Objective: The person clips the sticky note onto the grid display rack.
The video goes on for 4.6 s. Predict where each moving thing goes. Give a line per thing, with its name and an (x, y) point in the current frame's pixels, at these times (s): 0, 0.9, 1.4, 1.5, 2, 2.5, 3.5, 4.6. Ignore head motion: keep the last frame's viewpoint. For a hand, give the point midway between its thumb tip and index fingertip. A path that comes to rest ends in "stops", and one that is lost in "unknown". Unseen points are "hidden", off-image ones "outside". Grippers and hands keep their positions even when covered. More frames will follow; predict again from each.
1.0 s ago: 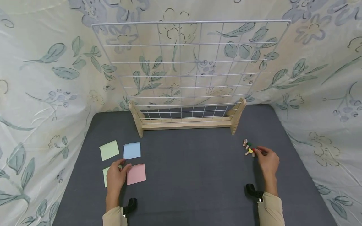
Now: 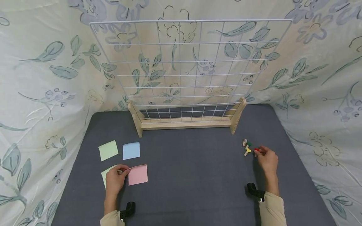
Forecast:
pink sticky note: (138, 175) (143, 159) (147, 148) (148, 145) (149, 133) (144, 119) (138, 85) (128, 52)
red heart clothespin: (256, 151) (232, 136) (213, 129) (211, 127) (204, 119) (192, 111) (171, 78) (134, 22)
left hand: (129, 170) (135, 155) (140, 142) (140, 139) (141, 127) (135, 112) (126, 76) (113, 37)
right hand: (260, 150) (234, 135) (215, 128) (212, 126) (206, 118) (194, 108) (172, 75) (132, 12)

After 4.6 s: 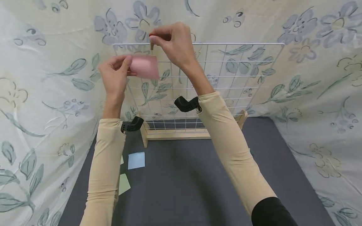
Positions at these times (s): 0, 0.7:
red heart clothespin: (152, 43) (143, 41)
left hand: (133, 55) (133, 46)
right hand: (150, 36) (140, 34)

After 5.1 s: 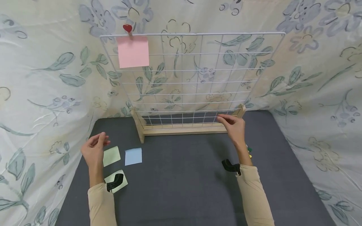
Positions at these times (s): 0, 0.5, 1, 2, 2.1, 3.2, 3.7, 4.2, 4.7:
light green sticky note: (117, 181) (117, 181) (117, 181) (117, 182) (117, 182) (122, 174) (126, 162) (135, 151) (149, 140)
yellow heart clothespin: (250, 156) (250, 156) (250, 156) (248, 156) (248, 156) (256, 144) (251, 133) (242, 123) (231, 114)
left hand: (105, 133) (96, 154) (93, 167) (104, 178) (105, 178) (110, 175) (117, 163) (125, 150) (138, 136)
right hand: (220, 117) (243, 134) (258, 151) (250, 157) (250, 157) (258, 143) (251, 130) (241, 120) (230, 111)

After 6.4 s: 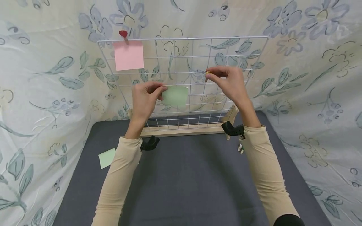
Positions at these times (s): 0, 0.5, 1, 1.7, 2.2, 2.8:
light green sticky note: (175, 96) (176, 80) (166, 62) (163, 57) stops
yellow heart clothespin: (207, 76) (203, 59) (194, 38) (167, 32) (163, 36) (163, 36)
left hand: (167, 85) (166, 67) (156, 48) (151, 42) stops
right hand: (208, 72) (203, 56) (194, 34) (165, 28) (161, 32) (165, 27)

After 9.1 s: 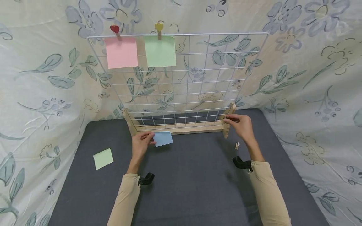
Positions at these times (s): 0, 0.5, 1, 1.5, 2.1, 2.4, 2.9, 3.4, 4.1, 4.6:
blue sticky note: (163, 139) (172, 132) (181, 119) (189, 104) (193, 90) (198, 82) (203, 65) (200, 55) (203, 53) (203, 52)
green heart clothespin: (225, 119) (221, 110) (219, 99) (218, 87) (220, 75) (221, 64) (220, 34) (205, 27) stops
left hand: (155, 133) (164, 125) (173, 111) (179, 95) (182, 78) (186, 70) (191, 51) (189, 40) (190, 37) (191, 37)
right hand: (226, 118) (223, 108) (220, 98) (219, 86) (221, 72) (221, 61) (220, 29) (206, 21) stops

